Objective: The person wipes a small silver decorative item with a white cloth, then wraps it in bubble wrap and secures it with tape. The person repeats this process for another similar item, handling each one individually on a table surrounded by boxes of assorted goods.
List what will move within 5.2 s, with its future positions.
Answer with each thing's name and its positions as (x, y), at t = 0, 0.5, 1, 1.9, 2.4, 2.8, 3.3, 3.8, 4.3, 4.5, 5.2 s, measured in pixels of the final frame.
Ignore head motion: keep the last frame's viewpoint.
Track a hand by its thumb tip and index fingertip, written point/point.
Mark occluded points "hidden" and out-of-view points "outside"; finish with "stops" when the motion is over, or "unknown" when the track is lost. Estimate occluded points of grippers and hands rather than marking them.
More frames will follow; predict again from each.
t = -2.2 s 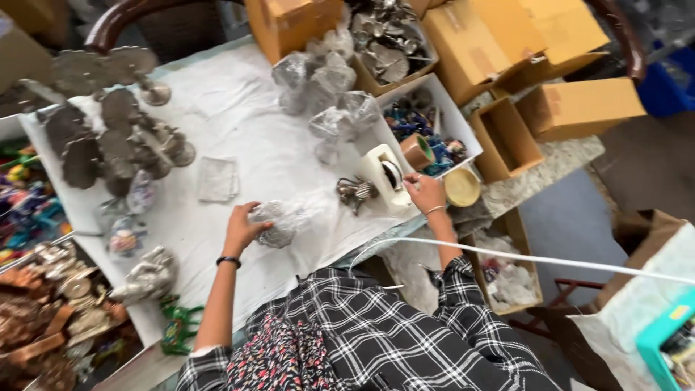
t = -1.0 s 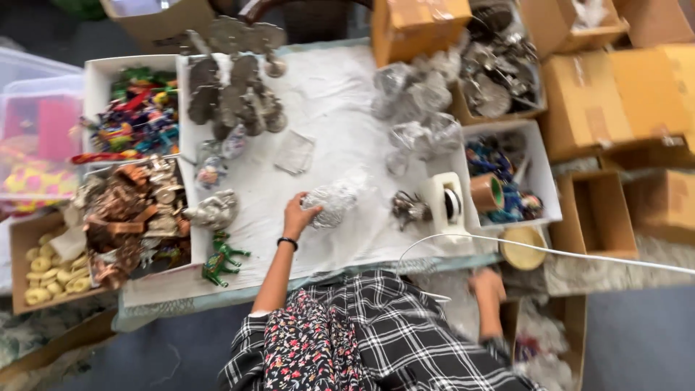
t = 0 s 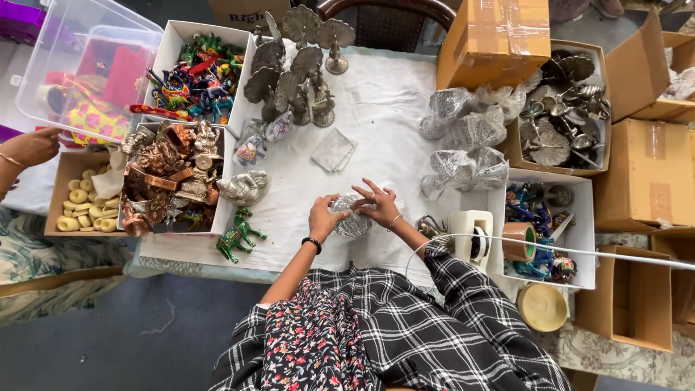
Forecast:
silver figurine in bubble wrap: (352, 215) (352, 214) (365, 215) (349, 201) (351, 200) (355, 206) (353, 207) (351, 210) (348, 215) (348, 212) (340, 203)
left hand: (349, 215)/(337, 196) (350, 216)/(338, 196) (352, 206)/(347, 214) (330, 210)/(324, 207) (330, 211)/(326, 212) (328, 233)/(326, 222) (326, 221)/(326, 222) (330, 240)/(328, 232) (311, 222)/(339, 218) (320, 224)/(343, 222) (315, 221)/(329, 224)
right hand: (356, 213)/(353, 186) (356, 193)/(354, 186) (619, 311)/(610, 299) (368, 212)/(367, 212) (367, 206)/(372, 204) (371, 210)/(371, 210) (370, 214)/(369, 212) (367, 217)/(366, 215) (365, 214)/(365, 213) (364, 214)/(364, 213) (352, 233)/(341, 225)

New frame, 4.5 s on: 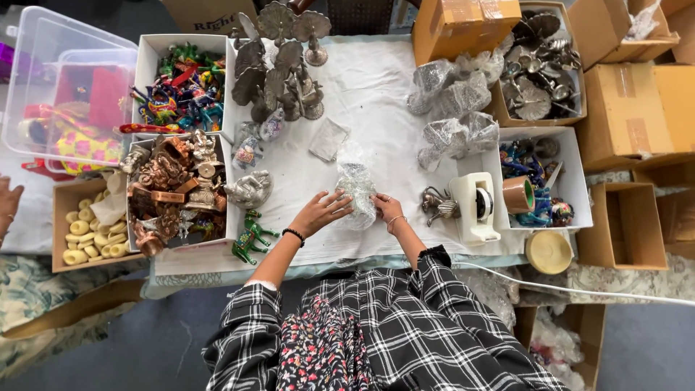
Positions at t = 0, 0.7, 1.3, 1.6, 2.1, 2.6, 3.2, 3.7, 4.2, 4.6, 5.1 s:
silver figurine in bubble wrap: (356, 197) (348, 188) (348, 189) (350, 185) (342, 183) (334, 190) (346, 190) (352, 185) (355, 178) (353, 170) (346, 176)
left hand: (332, 213)/(355, 206) (326, 211)/(341, 212) (326, 214)/(341, 215) (335, 217)/(341, 218) (336, 215)/(339, 210) (332, 219)/(334, 214) (324, 215)/(319, 205) (335, 206)/(346, 207) (349, 204)/(355, 202) (347, 200)/(354, 198) (344, 202)/(345, 199)
right hand: (372, 196)/(371, 196) (365, 215)/(354, 209) (357, 219)/(348, 219) (350, 219)/(349, 216) (344, 214)/(345, 210) (353, 225)/(362, 217) (364, 189)/(367, 184) (371, 189)/(373, 186) (371, 206)/(369, 193) (356, 200)/(357, 195) (355, 209)/(356, 203)

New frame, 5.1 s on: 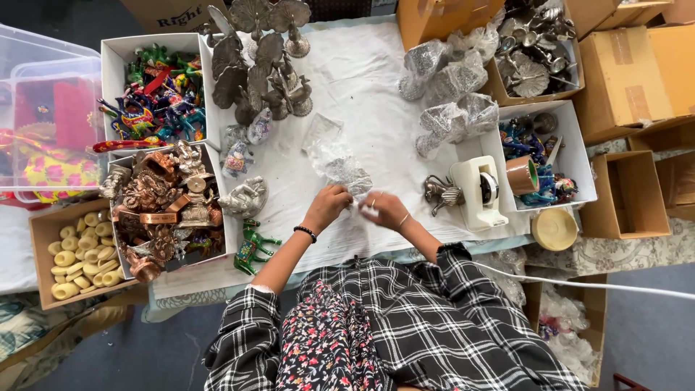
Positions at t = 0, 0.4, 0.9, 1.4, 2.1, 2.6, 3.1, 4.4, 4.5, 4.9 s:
silver figurine in bubble wrap: (347, 176) (343, 191) (346, 193) (342, 191) (347, 180) (350, 184) (351, 168) (348, 181) (348, 181) (343, 184)
left hand: (348, 204)/(349, 201) (345, 208)/(348, 207) (345, 221)/(348, 212) (355, 222)/(350, 210) (345, 206)/(348, 201) (359, 206)/(363, 199) (351, 195)/(358, 189) (340, 174)/(336, 165) (340, 175)/(338, 167) (340, 180)/(339, 173)
right hand: (360, 210)/(360, 204) (368, 221)/(359, 217) (363, 221)/(367, 220) (355, 203)/(356, 190) (407, 226)/(407, 207) (515, 215)/(514, 204) (506, 224)/(514, 214) (346, 167)/(356, 161) (344, 165)/(355, 160) (341, 164)/(348, 135)

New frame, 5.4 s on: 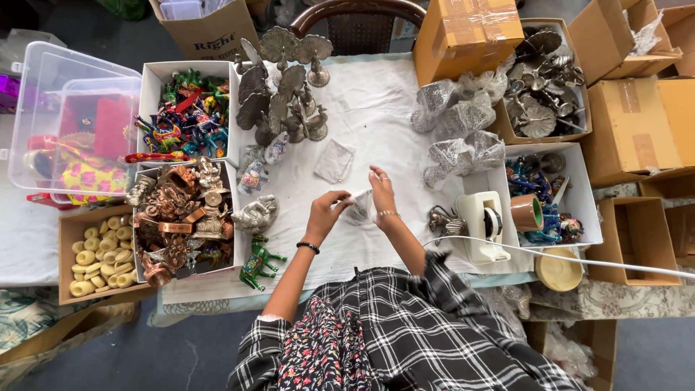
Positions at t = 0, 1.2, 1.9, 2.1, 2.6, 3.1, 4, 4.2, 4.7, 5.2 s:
silver figurine in bubble wrap: (359, 207) (357, 207) (368, 205) (369, 205) (370, 206) (362, 204) (366, 216) (363, 223) (357, 214) (350, 209)
left hand: (352, 204)/(349, 194) (352, 189)/(347, 188) (360, 202)/(358, 189) (360, 198)/(358, 188) (370, 200)/(368, 191) (359, 201)/(358, 193) (370, 226)/(368, 220) (351, 238)/(352, 226) (336, 219)/(336, 208) (339, 220)/(338, 213)
right hand: (369, 176)/(367, 170) (495, 252)/(496, 244) (513, 269)/(526, 261) (530, 287)/(536, 282) (390, 211)/(393, 195) (368, 187)/(376, 172) (368, 197)/(372, 195) (374, 211)/(372, 215) (378, 211)/(375, 203) (351, 225)/(345, 197)

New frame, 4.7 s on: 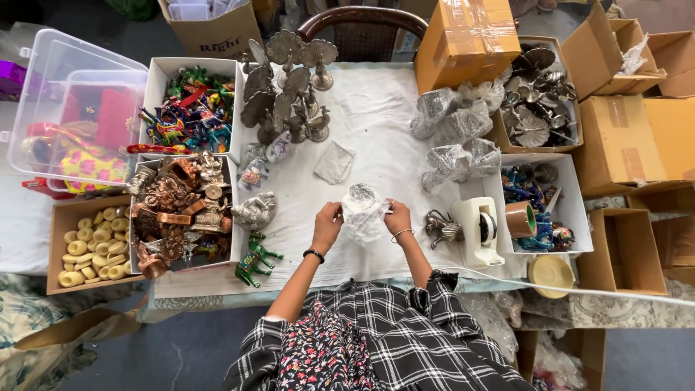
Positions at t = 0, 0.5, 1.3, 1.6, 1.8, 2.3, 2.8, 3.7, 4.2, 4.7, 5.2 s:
silver figurine in bubble wrap: (363, 213) (358, 206) (364, 206) (365, 201) stops
left hand: (343, 217)/(343, 206) (346, 218)/(346, 210) (366, 218)/(361, 180) (361, 200)/(366, 178) (361, 198)/(367, 177) (362, 191)/(367, 183) (361, 193)/(368, 182) (354, 209)/(354, 203) (374, 193)/(370, 174) (361, 194)/(365, 184) (364, 198)/(367, 179)
right hand: (383, 212)/(380, 203) (359, 221)/(355, 194) (366, 190)/(363, 189) (375, 195)/(371, 176) (378, 186)/(378, 182) (369, 180)/(370, 179) (365, 193)/(365, 171) (376, 178)/(381, 174) (375, 188)/(373, 175) (372, 197)/(367, 186) (373, 194)/(362, 186)

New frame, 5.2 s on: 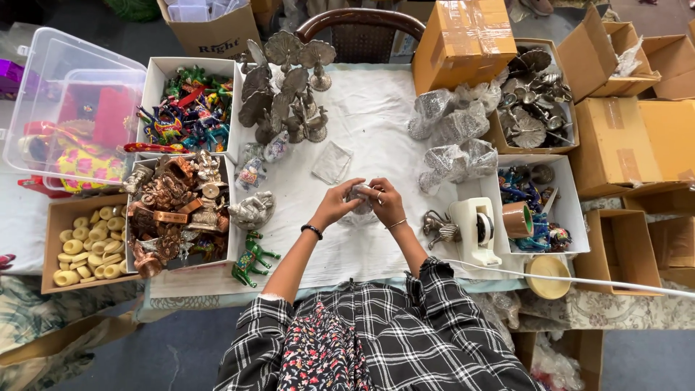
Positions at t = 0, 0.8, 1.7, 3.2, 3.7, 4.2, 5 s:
left hand: (360, 201)/(363, 181) (356, 202)/(359, 198) (358, 204)/(367, 194) (366, 205)/(369, 193) (368, 210)/(371, 197) (369, 215)/(371, 200) (371, 217)/(371, 198)
right hand: (369, 196)/(358, 188) (373, 204)/(362, 202) (502, 257)/(501, 250) (597, 359)/(597, 362) (380, 188)/(378, 182) (369, 203)/(373, 186) (373, 214)/(390, 200)

